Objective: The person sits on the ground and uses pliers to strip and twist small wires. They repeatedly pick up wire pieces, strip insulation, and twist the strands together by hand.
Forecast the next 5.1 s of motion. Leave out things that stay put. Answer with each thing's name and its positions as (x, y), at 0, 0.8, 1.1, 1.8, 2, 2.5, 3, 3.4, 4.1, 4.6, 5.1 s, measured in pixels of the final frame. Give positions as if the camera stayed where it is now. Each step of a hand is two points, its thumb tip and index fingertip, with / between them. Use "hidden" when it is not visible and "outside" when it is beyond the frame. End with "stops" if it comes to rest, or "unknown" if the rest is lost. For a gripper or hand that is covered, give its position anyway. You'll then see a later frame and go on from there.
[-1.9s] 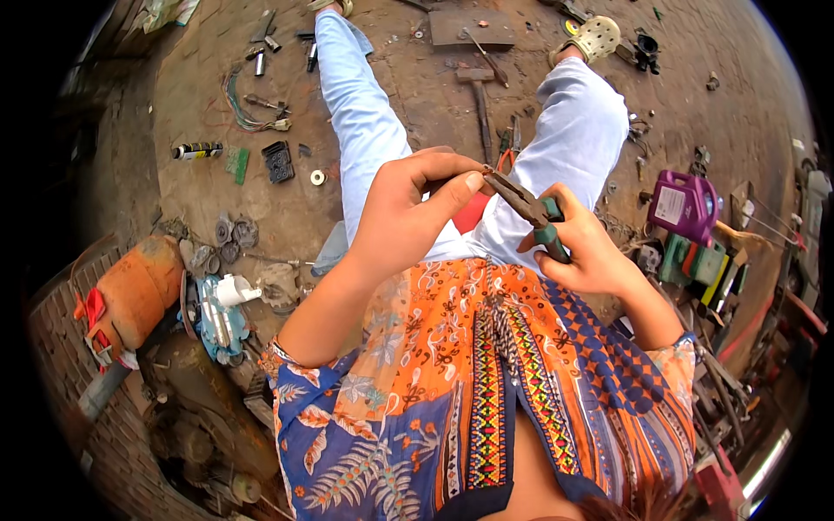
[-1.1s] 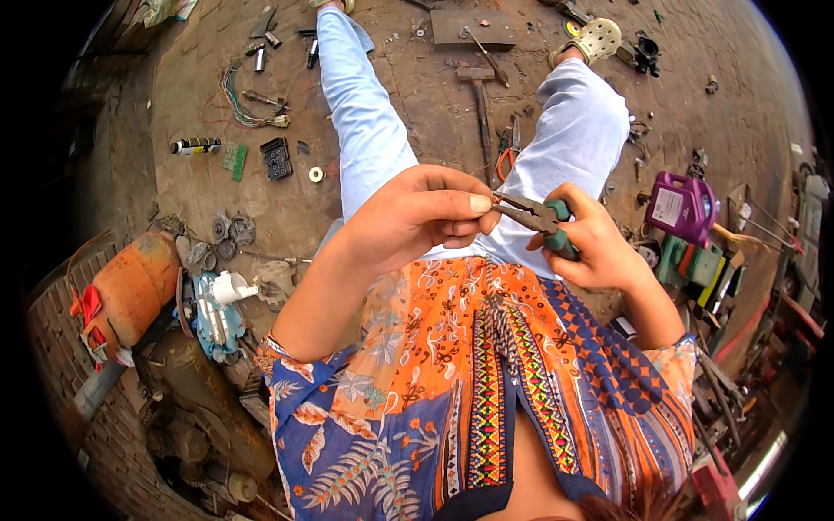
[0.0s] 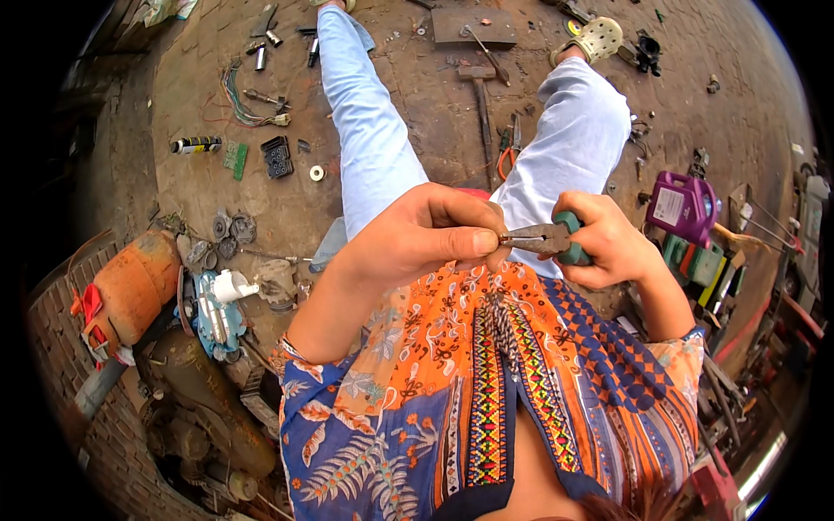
green-handled needle-nose pliers: (556, 238) (551, 223) (552, 221) (564, 216) (563, 217) (587, 189) (608, 142) (589, 140) (584, 139) stops
small twisted copper wire bundle: (503, 240) (505, 201) (505, 196) (503, 201) (503, 201) (503, 174) (502, 187) (489, 170) (492, 168) (496, 164) (499, 161)
left hand: (485, 241)/(505, 251) (489, 213)/(499, 201) (491, 204)/(497, 188) (480, 208)/(488, 194) (484, 209)/(492, 193) (490, 192)/(500, 160) (505, 206)/(500, 151) (487, 182)/(491, 164) (491, 177)/(494, 159) (497, 180)/(496, 157) (499, 174)/(500, 152)
right hand: (568, 264)/(577, 245) (555, 261)/(549, 249) (557, 260)/(548, 248) (573, 244)/(584, 231) (571, 249)/(581, 236) (549, 231)/(540, 216) (526, 182)/(530, 176) (520, 191)/(515, 183) (515, 201)/(515, 188) stops

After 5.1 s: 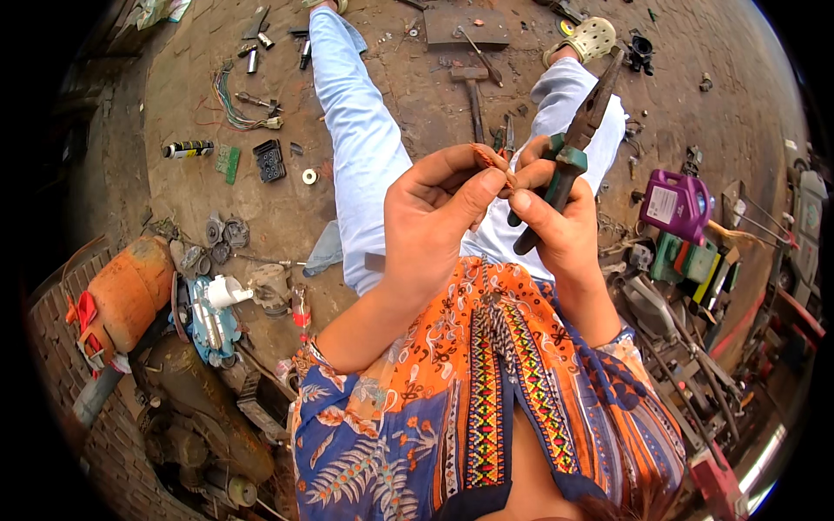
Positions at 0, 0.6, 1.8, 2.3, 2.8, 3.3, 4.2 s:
green-handled needle-nose pliers: (576, 139) (564, 133) (598, 147) (615, 180) (566, 138) (574, 137) (590, 93)
small twisted copper wire bundle: (493, 164) (498, 160) (490, 156) (487, 158) (485, 155) (486, 151) (437, 77)
left hand: (493, 177)/(494, 155) (494, 175)/(504, 160) (487, 165)/(491, 153) (490, 171)/(490, 154) (486, 168)/(487, 151) (485, 167)/(486, 151) (433, 70)/(434, 65)
right hand: (513, 202)/(511, 197) (523, 195)/(511, 198) (509, 191)/(516, 176) (502, 193)/(522, 179) (510, 181)/(500, 184) (502, 178)/(504, 176) (523, 130)/(514, 141)

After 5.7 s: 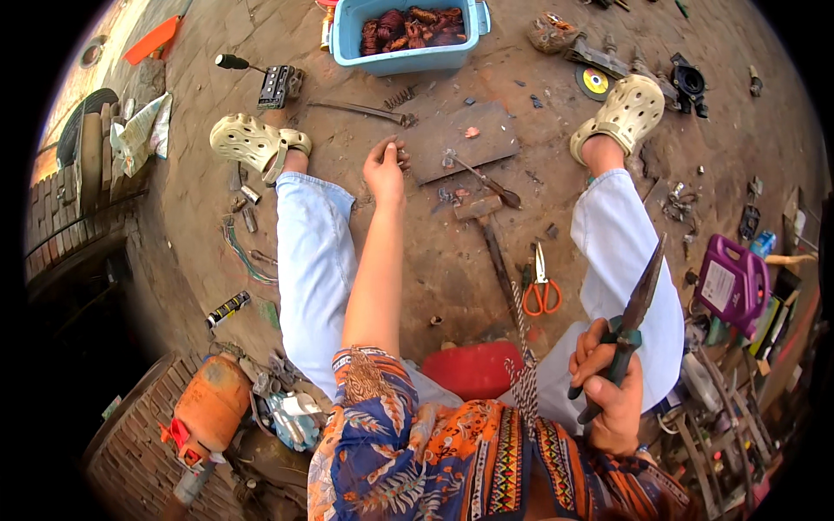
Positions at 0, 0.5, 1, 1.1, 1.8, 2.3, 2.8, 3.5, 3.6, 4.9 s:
green-handled needle-nose pliers: (629, 323) (557, 322) (523, 263) (539, 255) (542, 249) (538, 256) stops
thin wire strand: hidden hidden hidden hidden hidden (460, 250) (481, 401) (474, 446) (473, 448) (463, 458)
left hand: (390, 144)/(394, 137) (487, 299)/(487, 293) (456, 279)/(444, 277) (459, 271)/(446, 268) (464, 240)/(455, 232) (464, 250)/(460, 247) (472, 407)/(477, 404) (463, 446)/(466, 442) (464, 449)/(467, 445) (460, 458)/(463, 447)
right hand: (588, 389)/(576, 379) (520, 345)/(534, 341) (501, 272)/(517, 273) (519, 268)/(539, 267) (528, 265)/(543, 263) (489, 243)/(491, 242) (500, 377)/(478, 351) (497, 435)/(476, 420) (497, 438)/(477, 424) (468, 470)/(463, 455)

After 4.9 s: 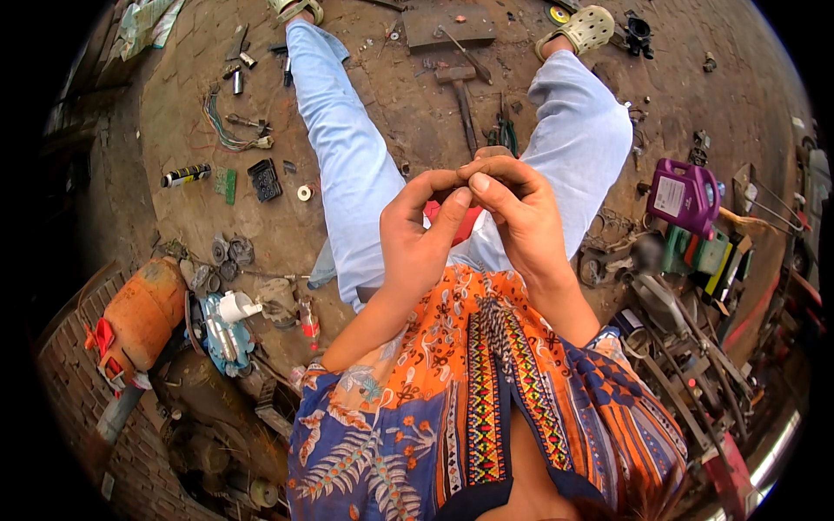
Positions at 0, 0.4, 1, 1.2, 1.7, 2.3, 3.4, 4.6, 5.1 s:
thin wire strand: (467, 182) (471, 184) (466, 185) (466, 188) (468, 189) (466, 183) (467, 181) (471, 190) (477, 227)
left hand: (462, 192)/(463, 179) (459, 196)/(457, 190) (453, 194)/(452, 190) (454, 198)/(453, 196) (457, 199)/(452, 200) (451, 194)/(448, 195) (456, 193)/(463, 193) (452, 200)/(451, 198) (464, 232)/(465, 223)
right hand: (478, 181)/(467, 174) (484, 182)/(474, 174) (475, 186)/(473, 177) (474, 188)/(472, 180) (476, 188)/(474, 178) (479, 183)/(474, 173) (484, 181)/(489, 170) (492, 195)/(491, 186) (486, 229)/(494, 224)

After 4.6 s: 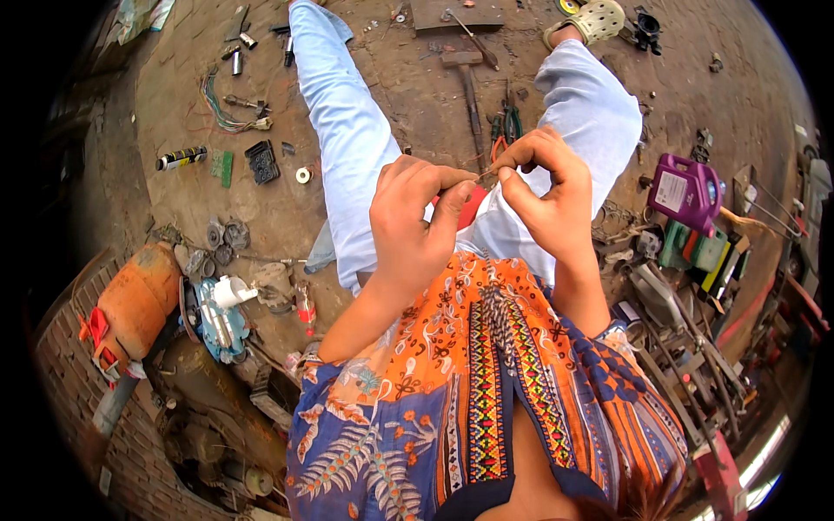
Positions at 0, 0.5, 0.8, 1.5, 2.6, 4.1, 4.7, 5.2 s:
thin wire strand: (486, 173) (489, 211) (488, 218) (481, 190) (493, 187) (488, 193) stops
left hand: (466, 183)/(465, 181) (476, 216)/(477, 207) (474, 222)/(477, 213) (464, 200)/(465, 190) (476, 202)/(471, 195) (481, 199)/(478, 201) stops
right hand: (506, 178)/(507, 170) (498, 213)/(507, 209) (496, 223)/(502, 221) (496, 195)/(493, 183) (506, 189)/(506, 175) (498, 195)/(493, 183) stops

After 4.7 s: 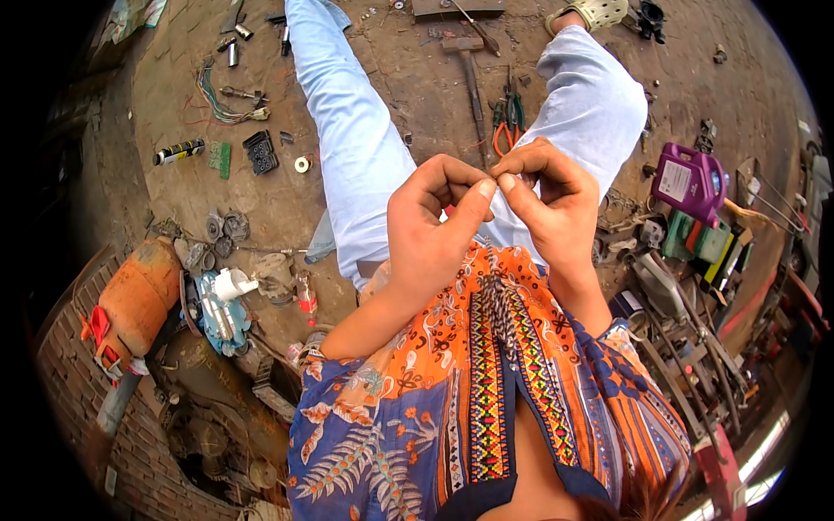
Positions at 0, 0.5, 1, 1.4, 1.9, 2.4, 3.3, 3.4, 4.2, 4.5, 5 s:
left hand: (488, 188)/(484, 189) (484, 184)/(485, 190) (482, 182)/(483, 189) (480, 185)/(479, 193) (477, 182)/(468, 181) (489, 191)/(481, 181) (475, 184)/(469, 179) (476, 184)/(469, 179) (469, 181)/(462, 179) (468, 183)/(461, 183) (476, 185)/(469, 179)
right hand: (506, 181)/(503, 174) (506, 180)/(503, 172) (501, 181)/(507, 174) (546, 139)/(547, 130) (499, 180)/(500, 170) (511, 171)/(518, 167) (495, 182)/(505, 174) (495, 182)/(506, 175) (495, 181)/(499, 175) stops

